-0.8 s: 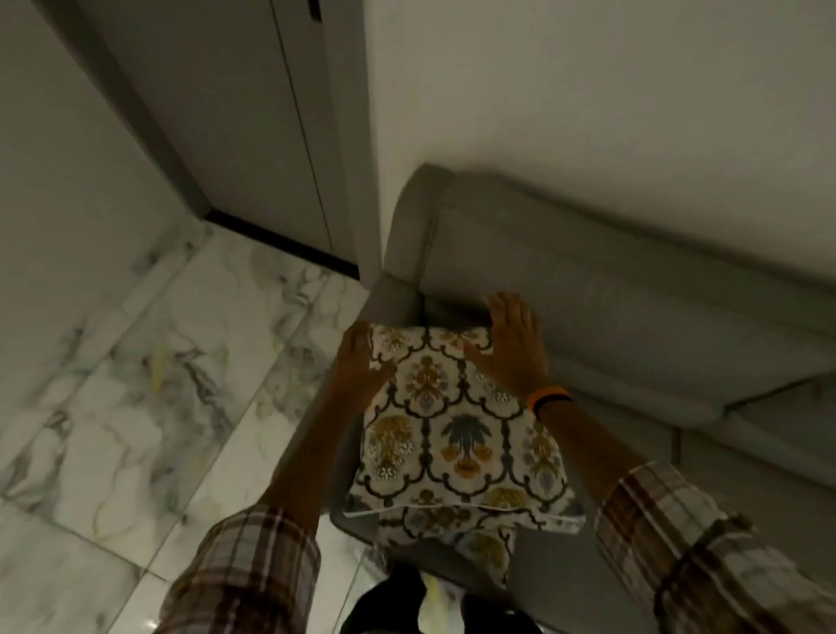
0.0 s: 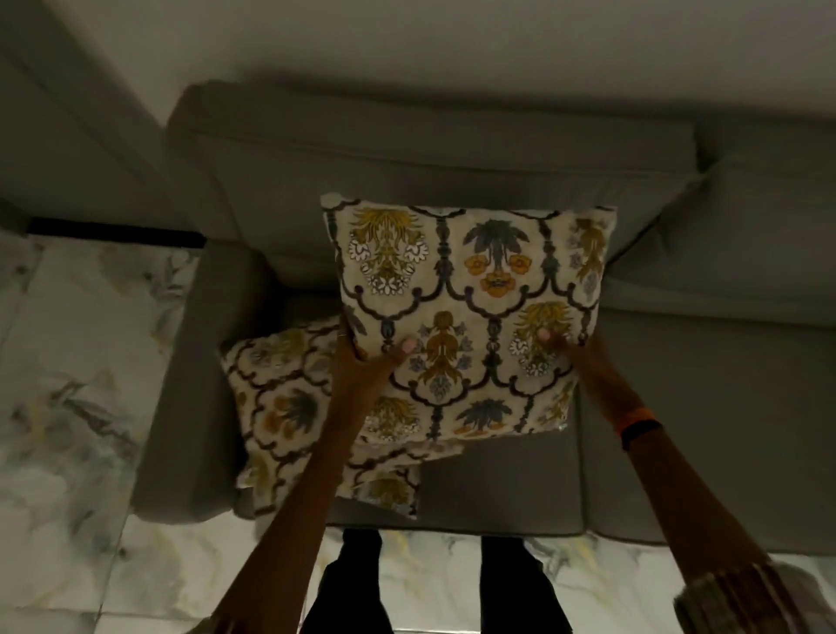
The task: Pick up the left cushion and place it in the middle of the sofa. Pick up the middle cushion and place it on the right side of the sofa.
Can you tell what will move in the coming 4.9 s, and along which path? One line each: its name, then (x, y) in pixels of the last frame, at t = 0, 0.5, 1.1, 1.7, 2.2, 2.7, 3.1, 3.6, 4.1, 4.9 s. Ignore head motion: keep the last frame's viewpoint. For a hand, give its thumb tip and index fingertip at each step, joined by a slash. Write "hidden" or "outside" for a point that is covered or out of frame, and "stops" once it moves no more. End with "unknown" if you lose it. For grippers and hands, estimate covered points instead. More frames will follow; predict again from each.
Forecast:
floral patterned cushion: (466, 318) (602, 309) (604, 311) (584, 310) stops
floral patterned cushion: (294, 403) (294, 403) (294, 403) (343, 407) (384, 364) (636, 341) (777, 340) (816, 339) stops
floral patterned cushion: (381, 489) (381, 489) (381, 489) (381, 489) (381, 489) (381, 489) (381, 489) hidden hidden (344, 416)
left hand: (416, 342)/(364, 306) (561, 334)/(524, 293) (512, 348)/(483, 310) (281, 401)/(233, 410) (332, 387)/(275, 357) (659, 395)/(619, 355) (824, 380)/(795, 341) outside/(812, 333) (759, 401)/(736, 355) (331, 395)/(287, 369)
right hand: (537, 331)/(552, 299) (645, 353)/(681, 313) (582, 380)/(613, 358) (367, 377)/(405, 357) (419, 373)/(440, 340) (743, 383)/(762, 360) outside outside (819, 389)/(825, 396) (383, 397)/(400, 379)

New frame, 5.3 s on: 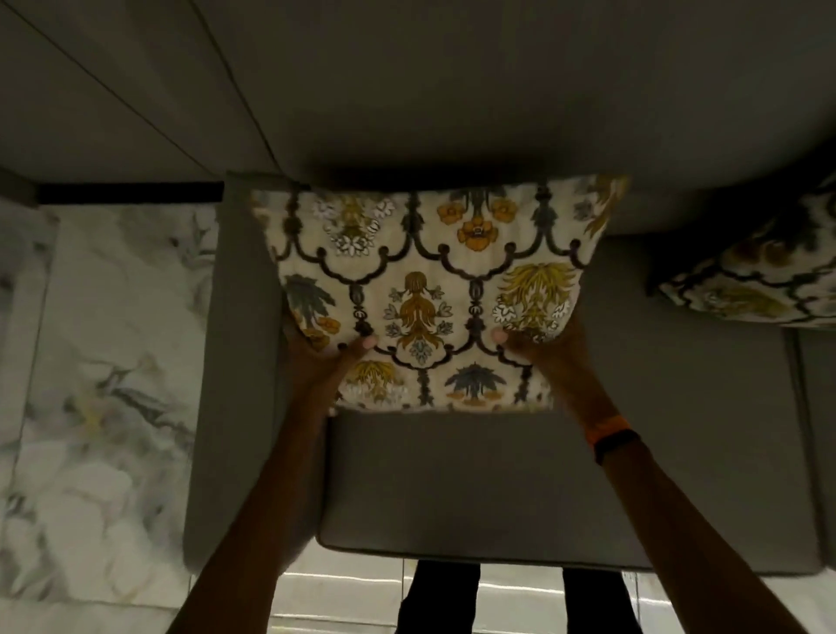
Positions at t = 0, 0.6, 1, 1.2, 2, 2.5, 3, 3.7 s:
floral patterned cushion: (771, 268) (771, 268) (771, 268) (771, 268) outside (759, 240) stops
floral patterned cushion: (431, 294) (436, 233) (393, 257) (393, 257) (393, 257) (393, 257) hidden hidden
left hand: (379, 340)/(324, 303) (410, 265)/(344, 247) (463, 386)/(445, 332) (563, 391)/(546, 337) outside/(834, 243) outside outside outside
right hand: (497, 343)/(534, 282) (486, 234)/(582, 190) (482, 382)/(478, 345) (631, 380)/(656, 342) outside outside outside outside

